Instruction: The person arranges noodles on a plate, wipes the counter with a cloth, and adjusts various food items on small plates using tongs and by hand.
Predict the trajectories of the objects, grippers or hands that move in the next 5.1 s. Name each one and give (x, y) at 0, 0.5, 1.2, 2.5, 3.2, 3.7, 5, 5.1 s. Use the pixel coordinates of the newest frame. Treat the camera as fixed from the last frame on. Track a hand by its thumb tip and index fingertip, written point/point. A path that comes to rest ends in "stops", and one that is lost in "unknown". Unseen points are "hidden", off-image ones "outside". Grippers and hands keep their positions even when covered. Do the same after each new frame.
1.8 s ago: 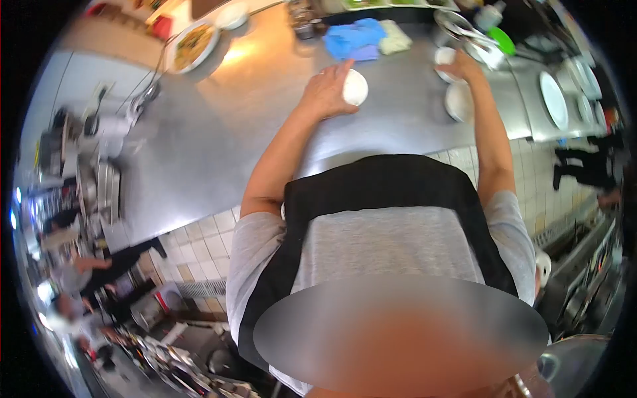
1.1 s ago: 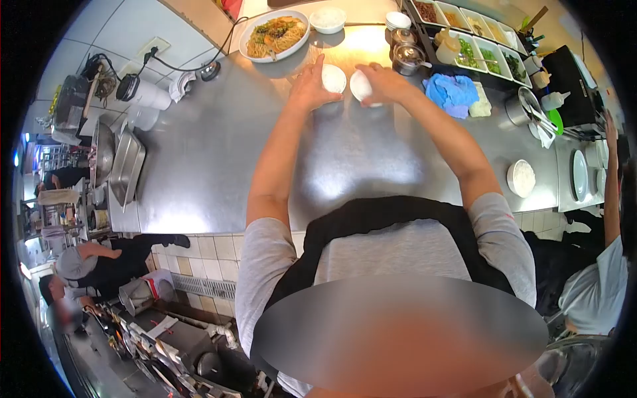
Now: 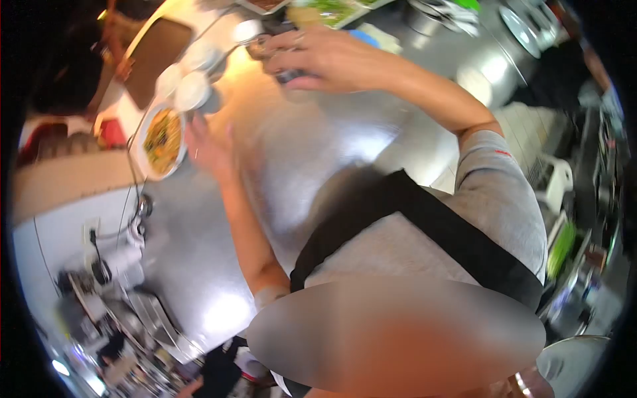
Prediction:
small white rice bowl: (474, 86) (467, 84) (315, 130) hidden (224, 61) stops
bright blue cloth: (364, 39) (364, 39) (364, 39) (375, 70) (396, 96) (481, 77) (392, 30) (409, 40)
left hand: (233, 123)/(197, 117) (265, 256)/(242, 265) (272, 256)/(248, 269) (275, 253)/(251, 265) (276, 254)/(253, 263) (276, 255)/(254, 264) (276, 252)/(258, 257) (275, 252)/(258, 257)
right hand: (296, 86)/(266, 64) (471, 103)/(467, 63) (340, 139)/(293, 123) (380, 57)/(368, 49) (394, 104)/(383, 92) (482, 74)/(481, 69) (393, 29)/(386, 21) (411, 39)/(401, 29)

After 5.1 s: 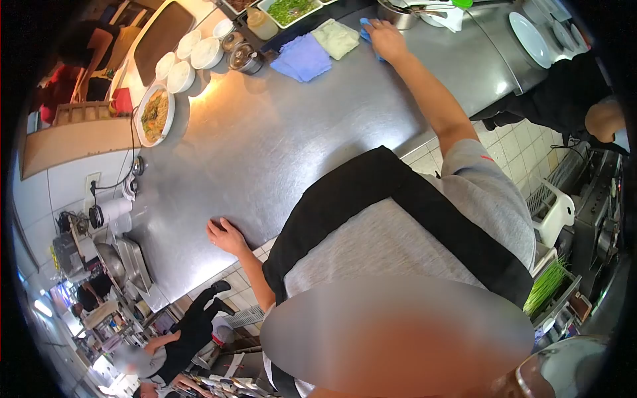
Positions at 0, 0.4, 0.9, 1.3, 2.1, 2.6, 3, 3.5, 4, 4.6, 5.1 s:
bright blue cloth: (372, 36) (445, 44) (491, 80) (301, 222) (214, 151) (288, 209) (308, 182) (288, 203) (278, 232) (282, 214) (319, 182)
left hand: (222, 219)/(209, 221) (222, 219)/(209, 221) (224, 219)/(209, 223) (238, 230)/(219, 231) (324, 290)/(320, 294) (287, 216)/(267, 222) (296, 207)/(287, 195) (268, 223)/(272, 214) (254, 262)/(243, 259) (260, 257)/(257, 255) (307, 191)/(294, 178)
right hand: (375, 34)/(366, 25) (450, 43)/(442, 31) (491, 79)/(490, 65) (304, 233)/(297, 234) (224, 168)/(210, 151) (296, 209)/(279, 203) (321, 141)/(313, 143) (302, 170)/(289, 168) (290, 169)/(284, 165) (285, 161)/(284, 154) (316, 184)/(305, 176)

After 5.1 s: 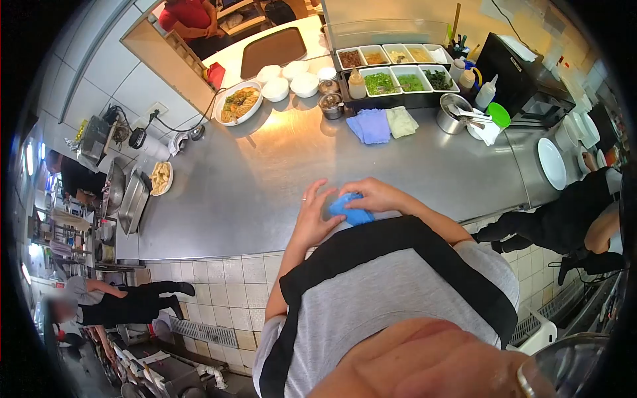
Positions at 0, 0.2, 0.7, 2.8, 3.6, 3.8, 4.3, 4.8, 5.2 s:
bright blue cloth: (349, 207) (344, 182) (346, 196) (308, 124) (250, 140) stops
square white plate of fried food: (160, 178) (160, 178) (160, 178) (239, 188) (218, 192) stops
metal tongs: hidden hidden hidden hidden (292, 125) (248, 176) (228, 173) (212, 198) (206, 194)
left hand: (337, 210)/(334, 194) (335, 196)/(331, 186) (339, 192)/(332, 184) (232, 208)/(236, 199) (214, 205)/(219, 190) (215, 203)/(221, 189) (217, 201)/(223, 187) stops
right hand: (348, 205)/(342, 197) (362, 178)/(357, 170) (358, 195)/(349, 186) (310, 133)/(313, 123) (291, 135)/(295, 128) (264, 186)/(259, 175) (241, 177)/(236, 168) (220, 211)/(217, 202) (213, 204)/(212, 195)

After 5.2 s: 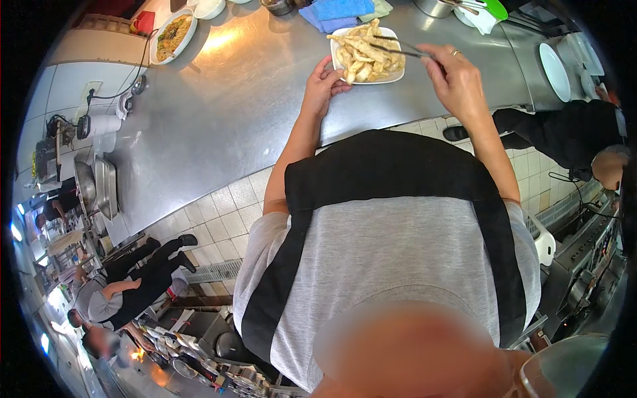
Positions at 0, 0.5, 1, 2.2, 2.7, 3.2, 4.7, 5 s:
metal tongs: (401, 47) (409, 33) (400, 42) (405, 16) (423, 29) (418, 44) (426, 21) hidden
left hand: (342, 71)/(332, 57) (344, 75)/(333, 56) (346, 72)/(334, 56) (342, 69)/(339, 54) (343, 68)/(341, 54) (342, 68)/(339, 54) (318, 165)/(315, 158) (296, 157)/(283, 150)
right hand: (427, 60)/(422, 49) (433, 43)/(429, 38) (421, 51)/(419, 45) (433, 20)/(428, 14) (458, 42)/(451, 36) (451, 60)/(448, 49) (455, 60)/(460, 63) (466, 107)/(465, 102)

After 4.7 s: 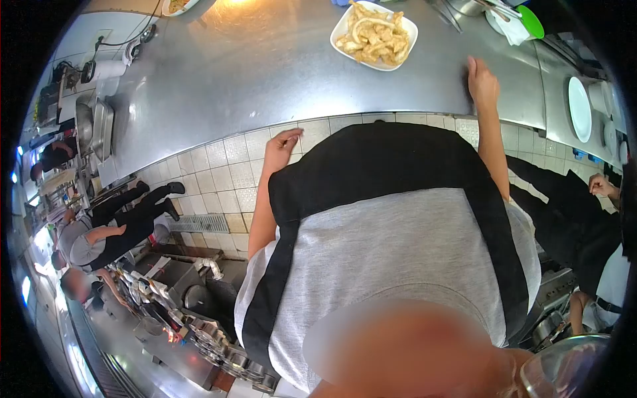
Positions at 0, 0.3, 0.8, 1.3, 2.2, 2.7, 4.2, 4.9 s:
metal tongs: (446, 14) hidden hidden hidden hidden (437, 14) (496, 6) (496, 6)
wooden clothespin: hidden hidden hidden (375, 130) (431, 89) (409, 15) stops
metal drawer lined with clothespins: hidden (356, 118) (363, 124) (369, 127) (362, 123) (417, 118) hidden hidden
left hand: (298, 137)/(297, 130) (282, 125)/(271, 116) (285, 150)/(280, 136) (282, 157)/(278, 142) (291, 154)/(290, 138) (330, 75)/(329, 65) (333, 46)/(335, 39) (334, 36)/(336, 39)
right hand: (468, 60)/(474, 65) (468, 111)/(468, 106) (376, 145)/(374, 137) (378, 129)/(380, 120) (440, 99)/(446, 98) (432, 4)/(440, 7) (353, 5)/(355, 1) (367, 7)/(366, 3)

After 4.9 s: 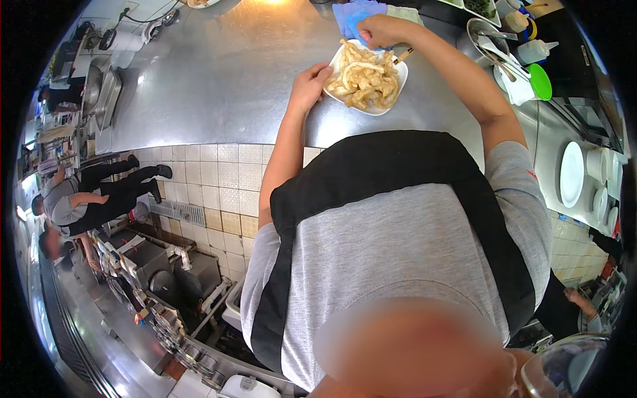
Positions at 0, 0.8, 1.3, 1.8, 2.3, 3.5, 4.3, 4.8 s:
bright blue cloth: (366, 29) (397, 61) (402, 72) (403, 79) (379, 88) (416, 65) (408, 60) (418, 63)
square white plate of fried food: (365, 79) (350, 83) (348, 84) (339, 76) (365, 52) (305, 69) stops
wooden clothespin: (403, 56) (364, 40) (360, 41) (333, 32) (358, 1) (337, 36) stops
left hand: (328, 70)/(332, 72) (319, 98)/(319, 86) (317, 99)/(317, 88) (318, 97)/(320, 89) (344, 79)/(344, 65) (216, 41)/(218, 28) (178, 388)/outside outside
right hand: (372, 44)/(371, 39) (371, 49)/(374, 48) (396, 64)/(398, 54) (409, 82)/(407, 64) (381, 69)/(360, 68) (406, 80)/(404, 64) (404, 79)/(401, 64) (428, 31)/(428, 15)

